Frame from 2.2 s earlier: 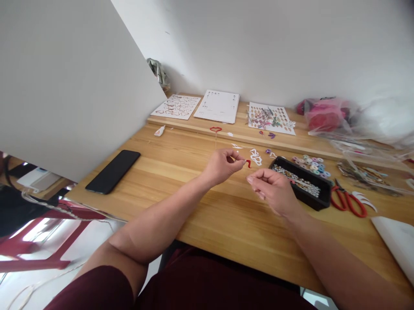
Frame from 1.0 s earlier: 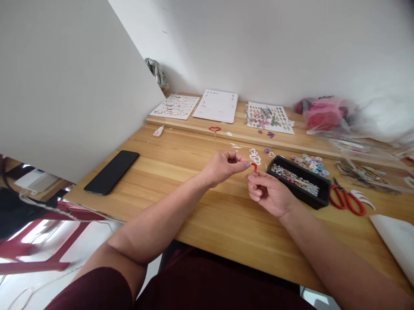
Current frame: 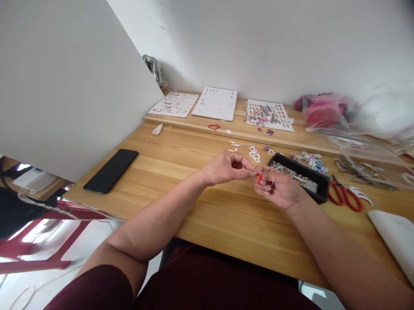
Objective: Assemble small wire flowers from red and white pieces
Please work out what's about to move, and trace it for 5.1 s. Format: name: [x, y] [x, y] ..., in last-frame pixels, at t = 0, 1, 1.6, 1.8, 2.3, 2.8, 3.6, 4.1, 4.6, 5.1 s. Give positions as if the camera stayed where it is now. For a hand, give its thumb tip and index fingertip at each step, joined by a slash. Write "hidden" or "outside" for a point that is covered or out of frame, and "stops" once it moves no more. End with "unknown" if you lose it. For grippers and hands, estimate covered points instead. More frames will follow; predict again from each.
red and white wire flower piece: [259, 177] [248, 164] [256, 183] [258, 180] [249, 160] [254, 183] [255, 167] [249, 161] [253, 180] [256, 182]
left hand: [258, 176]/[251, 173] [247, 164]/[243, 165] [253, 180]/[251, 180] [256, 179]/[252, 177] [248, 160]/[241, 161] [250, 182]/[249, 180] [253, 165]/[248, 166] [245, 161]/[242, 162] [250, 178]/[248, 178] [255, 180]/[251, 179]
right hand: [256, 176]/[260, 176] [248, 173]/[253, 179] [253, 171]/[254, 174] [254, 170]/[257, 173] [247, 174]/[251, 178] [255, 171]/[256, 174] [252, 172]/[256, 174] [246, 174]/[252, 180] [256, 170]/[254, 172] [253, 171]/[254, 173]

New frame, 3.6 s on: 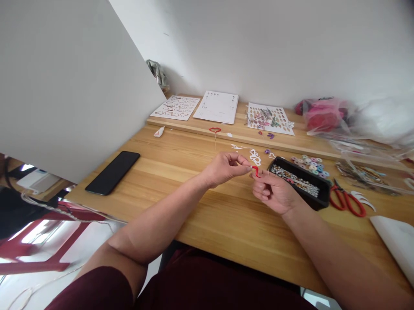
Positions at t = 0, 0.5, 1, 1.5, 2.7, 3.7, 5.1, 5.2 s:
red and white wire flower piece: [256, 171] [249, 164] [254, 183] [257, 185] [251, 162] [256, 184] [254, 166] [255, 168]
left hand: [254, 168]/[248, 169] [246, 164]/[243, 165] [251, 182]/[249, 181] [256, 184]/[252, 183] [249, 161]/[244, 162] [254, 182]/[250, 181] [255, 164]/[249, 167] [255, 166]/[248, 170]
right hand: [253, 176]/[257, 177] [247, 177]/[252, 183] [257, 173]/[255, 175] [254, 174]/[254, 176] [252, 171]/[255, 168] [254, 174]/[257, 177] [256, 171]/[259, 173] [257, 170]/[259, 172]

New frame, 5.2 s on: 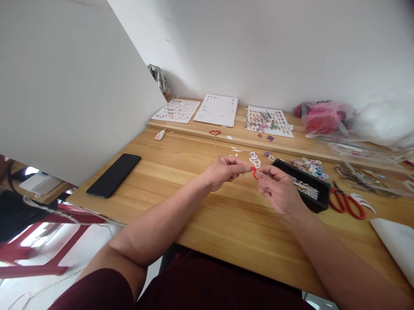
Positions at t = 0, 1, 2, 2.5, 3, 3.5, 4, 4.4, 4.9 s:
red and white wire flower piece: [254, 171] [252, 179] [259, 182] [252, 168] [250, 167] [250, 171] [250, 172] [251, 174] [253, 179]
left hand: [254, 169]/[248, 172] [256, 178]/[250, 181] [260, 180]/[252, 179] [255, 165]/[246, 169] [252, 163]/[243, 168] [251, 167]/[245, 170] [252, 167]/[248, 169] [253, 170]/[248, 172] [256, 175]/[251, 177]
right hand: [256, 172]/[258, 175] [254, 181]/[253, 184] [255, 177]/[260, 180] [254, 178]/[262, 182] [268, 170]/[271, 154] [259, 178]/[264, 155] [251, 177]/[252, 179] [265, 172]/[266, 155] [252, 181]/[256, 178]

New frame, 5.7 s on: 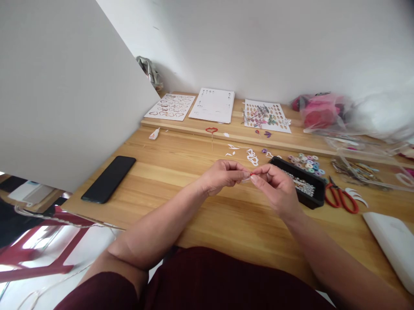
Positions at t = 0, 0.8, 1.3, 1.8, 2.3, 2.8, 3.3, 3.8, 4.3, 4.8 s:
red and white wire flower piece: [250, 176] [249, 177] [251, 176] [256, 175] [257, 174] [255, 174] [253, 178] [255, 174] [256, 173] [259, 170]
left hand: [253, 175]/[246, 177] [253, 178]/[248, 176] [252, 179]/[247, 177] [257, 175]/[252, 174] [256, 175]/[250, 174] [257, 176]/[250, 174] [251, 178]/[248, 176] [258, 178]/[251, 174] [261, 176]/[254, 174] [263, 176]/[258, 170]
right hand: [252, 176]/[253, 176] [252, 175]/[253, 176] [253, 175]/[256, 179] [258, 173]/[265, 177] [257, 171]/[265, 178] [258, 170]/[265, 178] [255, 175]/[261, 180] [259, 171]/[265, 176] [260, 167]/[263, 172] [264, 165]/[267, 171]

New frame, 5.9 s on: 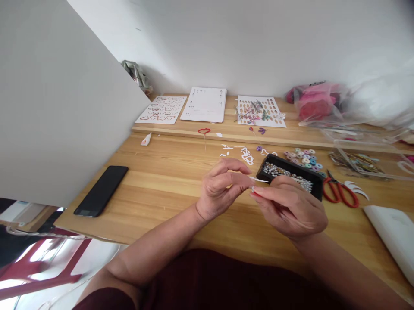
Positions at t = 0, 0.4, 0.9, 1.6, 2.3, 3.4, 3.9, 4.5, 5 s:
red and white wire flower piece: [254, 189] [253, 190] [258, 179] [258, 175] [255, 173] [253, 173] [252, 175] [256, 178] [262, 187]
left hand: [252, 185]/[255, 186] [252, 185]/[255, 186] [251, 185]/[257, 181] [246, 176]/[251, 177] [259, 181]/[253, 181] [257, 177]/[251, 177] [253, 172]/[247, 178] [250, 181]/[250, 183] [253, 196]/[260, 193]
right hand: [253, 194]/[256, 187] [255, 193]/[255, 189] [263, 182]/[265, 181] [266, 173]/[268, 174] [262, 168]/[266, 171] [255, 172]/[255, 172] [254, 173]/[254, 173] [252, 179]/[254, 169] [263, 182]/[258, 174]

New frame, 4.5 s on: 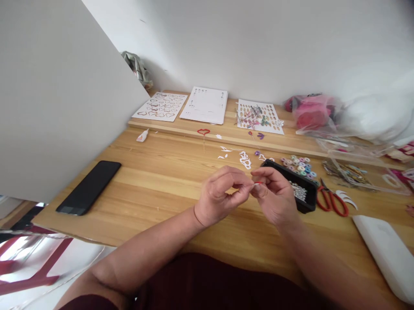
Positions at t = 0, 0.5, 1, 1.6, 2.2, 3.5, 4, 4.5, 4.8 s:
red and white wire flower piece: [256, 183] [262, 193] [257, 191] [255, 196] [257, 196] [242, 174] stops
left hand: [251, 186]/[251, 188] [252, 202]/[261, 199] [256, 192]/[253, 194] [259, 192]/[251, 195] [259, 194]/[252, 196] [245, 172]/[238, 175] stops
right hand: [252, 184]/[254, 174] [264, 188]/[259, 179] [270, 184]/[263, 177] [265, 182]/[266, 180] [260, 179]/[260, 175] [263, 171]/[261, 167] [243, 179]/[246, 173] [243, 182]/[243, 182] [245, 181]/[243, 181]

